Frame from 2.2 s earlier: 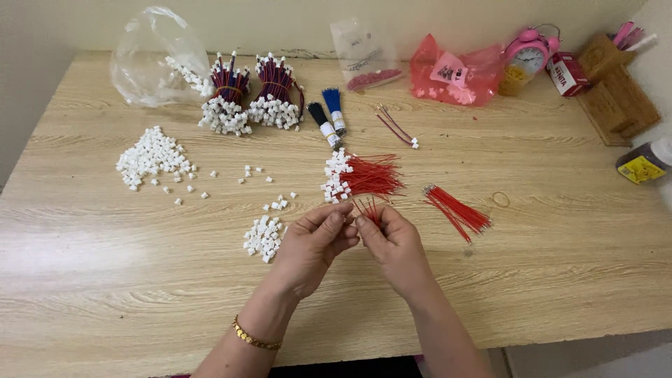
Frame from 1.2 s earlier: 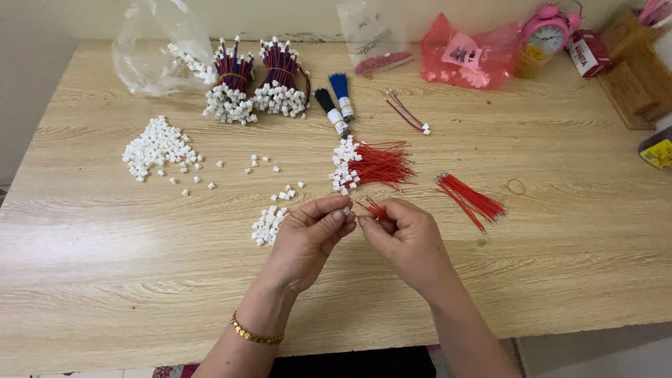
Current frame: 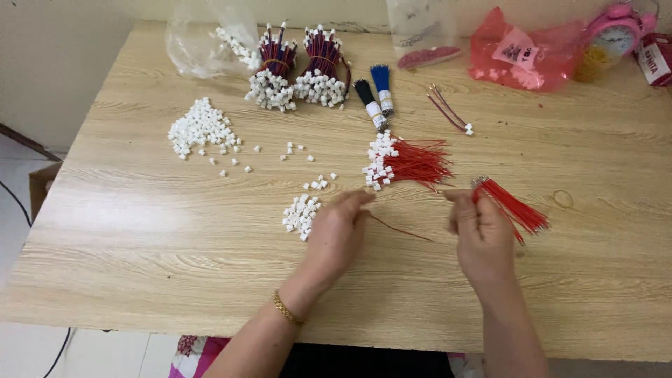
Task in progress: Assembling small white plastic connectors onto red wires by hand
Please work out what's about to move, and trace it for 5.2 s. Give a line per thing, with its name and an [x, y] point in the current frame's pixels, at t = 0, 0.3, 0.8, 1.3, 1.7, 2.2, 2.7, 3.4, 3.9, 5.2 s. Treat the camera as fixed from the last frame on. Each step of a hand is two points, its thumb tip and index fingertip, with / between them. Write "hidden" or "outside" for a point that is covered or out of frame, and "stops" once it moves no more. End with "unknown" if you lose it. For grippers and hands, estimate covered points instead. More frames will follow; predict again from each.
small bunch of red wires: [462, 200] [442, 201] [406, 207] [430, 210] [431, 212] [434, 213] [424, 217] [420, 220] [415, 220] [421, 206]
white plastic connector: hidden hidden hidden hidden [387, 201] [390, 207] [392, 212] [394, 219] [392, 220] [374, 222]
left hand: [369, 215]/[375, 200] [326, 184]/[326, 182] [379, 203]/[384, 192] [395, 209]/[398, 201] [380, 203]/[388, 191] [386, 213]/[391, 199] [392, 217]/[395, 203] [391, 220]/[396, 208] [392, 223]/[396, 212] [313, 188]/[308, 177]
right hand: [463, 196]/[446, 198] [441, 209]/[432, 208] [408, 212]/[403, 209] [410, 210]/[408, 209] [414, 213]/[411, 219] [410, 218]/[410, 217] [407, 218]/[411, 219] [404, 225]/[405, 224] [399, 225]/[399, 224] [415, 213]/[412, 210]

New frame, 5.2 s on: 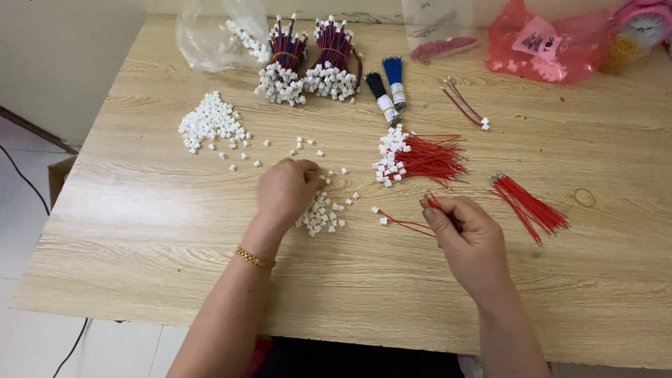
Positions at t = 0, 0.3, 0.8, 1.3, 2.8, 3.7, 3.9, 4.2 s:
white plastic connector: hidden hidden hidden hidden hidden [393, 186] [405, 195] [403, 195]
left hand: [323, 184]/[318, 172] [328, 176]/[324, 170] [409, 205]/[413, 198] [403, 197]/[408, 200] [335, 175]/[341, 168] [388, 184]/[398, 176] [399, 189]/[408, 187] [396, 190]/[405, 188]

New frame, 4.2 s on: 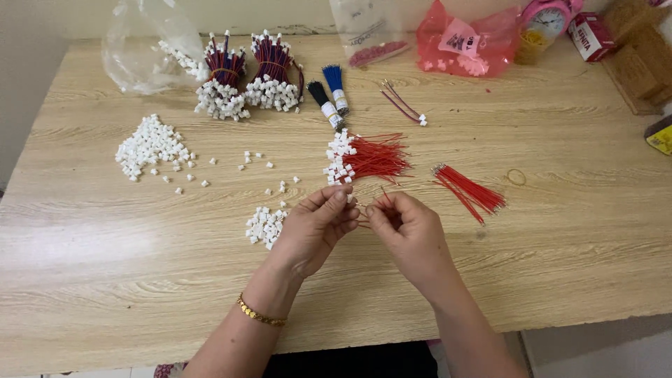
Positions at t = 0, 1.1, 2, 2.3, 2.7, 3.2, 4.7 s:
small bunch of red wires: [385, 205] [376, 218] [375, 202] [355, 208] [356, 210] [368, 216] [367, 220]
white plastic connector: [350, 197] [362, 215] [348, 201] stops
white plastic connector: hidden hidden hidden hidden [329, 195] [339, 204] [347, 208]
left hand: [340, 194]/[349, 190] [356, 208]/[357, 207] [284, 205]/[284, 199] [279, 197]/[279, 197] [322, 191]/[329, 190] [328, 194]/[342, 193] [339, 201]/[347, 198]
right hand: [369, 212]/[370, 214] [367, 218]/[369, 217] [375, 208]/[372, 207] [357, 211]/[354, 205] [352, 212]/[353, 212] [357, 213]/[357, 217] [353, 214]/[360, 222]

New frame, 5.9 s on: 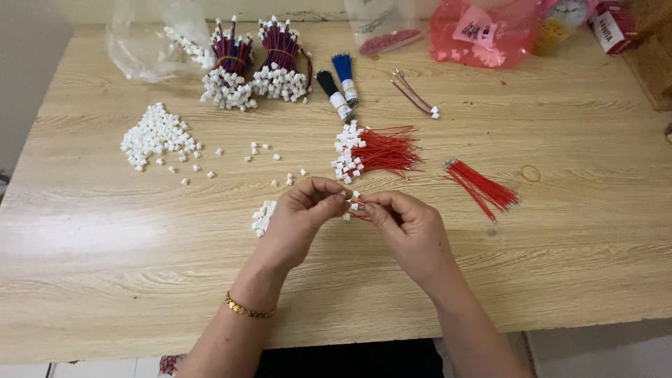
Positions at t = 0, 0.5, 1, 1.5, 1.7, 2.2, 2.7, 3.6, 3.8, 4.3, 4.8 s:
thicker bunch of red wires: hidden hidden hidden hidden hidden [459, 167] [521, 134] [460, 177] [416, 199] [413, 204] [399, 210]
left hand: [345, 198]/[343, 187] [349, 204]/[350, 190] [357, 207]/[357, 192] [364, 211]/[363, 197] [354, 216]/[361, 203] [307, 204]/[312, 191] [296, 203]/[300, 189] [285, 202]/[289, 192] [311, 210]/[309, 199] [305, 209]/[304, 195] [301, 204]/[298, 201]
right hand: [364, 205]/[359, 201] [371, 205]/[370, 209] [371, 208]/[373, 217] [373, 207]/[371, 210] [440, 187]/[452, 163] [467, 170]/[469, 172] [528, 141]/[522, 140] [455, 182]/[442, 192] [413, 206]/[411, 200] [410, 211]/[407, 209] [395, 217]/[392, 213]

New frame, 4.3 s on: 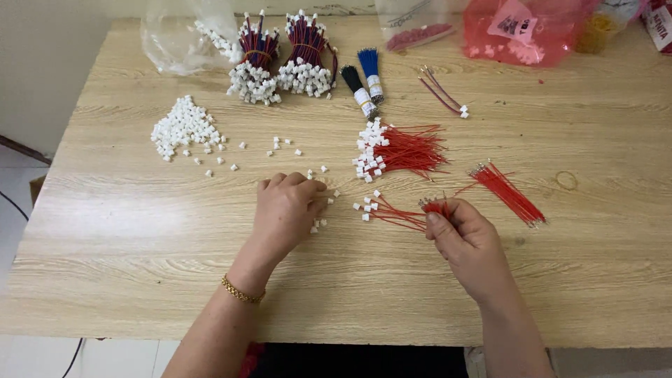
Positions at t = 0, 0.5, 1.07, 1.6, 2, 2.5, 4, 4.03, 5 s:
thicker bunch of red wires: [435, 208] [420, 214] [407, 208] [418, 208] [412, 211] [409, 211] [416, 194] [418, 193] [396, 206]
white plastic connector: hidden hidden hidden [380, 205] [373, 199] [377, 204] [391, 188] [391, 186] hidden
left hand: [323, 206]/[323, 192] [319, 201]/[317, 199] [383, 213]/[383, 207] [373, 205]/[382, 198] [365, 200]/[374, 194] [370, 207]/[376, 198] [349, 190]/[356, 177] [339, 188]/[344, 176] [386, 207]/[387, 201]
right hand: [432, 215]/[428, 213] [415, 221]/[412, 217] [397, 212]/[393, 215] [396, 210]/[396, 210] [393, 212]/[391, 217] [394, 215]/[394, 217] [409, 194]/[408, 207] [411, 194]/[408, 204] [397, 205]/[392, 212]

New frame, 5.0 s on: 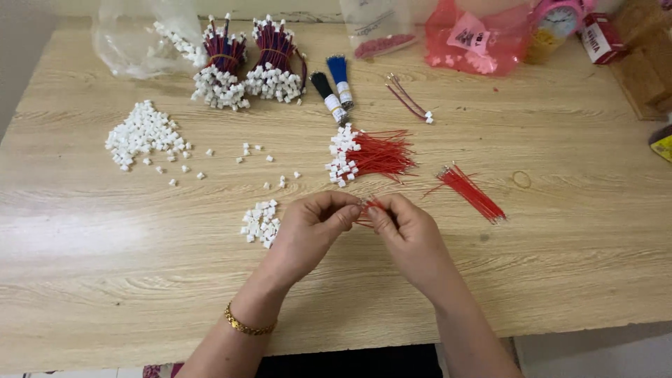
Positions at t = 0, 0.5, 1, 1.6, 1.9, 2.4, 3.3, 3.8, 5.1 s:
thicker bunch of red wires: [371, 208] [390, 203] [386, 206] [383, 207] [382, 207] [377, 197] [366, 203] [385, 205] [390, 204]
left hand: [361, 209]/[362, 203] [353, 203]/[358, 196] [349, 202]/[354, 193] [355, 208]/[357, 196] [362, 211]/[363, 198] [324, 191]/[330, 178] [337, 211]/[344, 199] [359, 210]/[361, 205] [348, 204]/[353, 187]

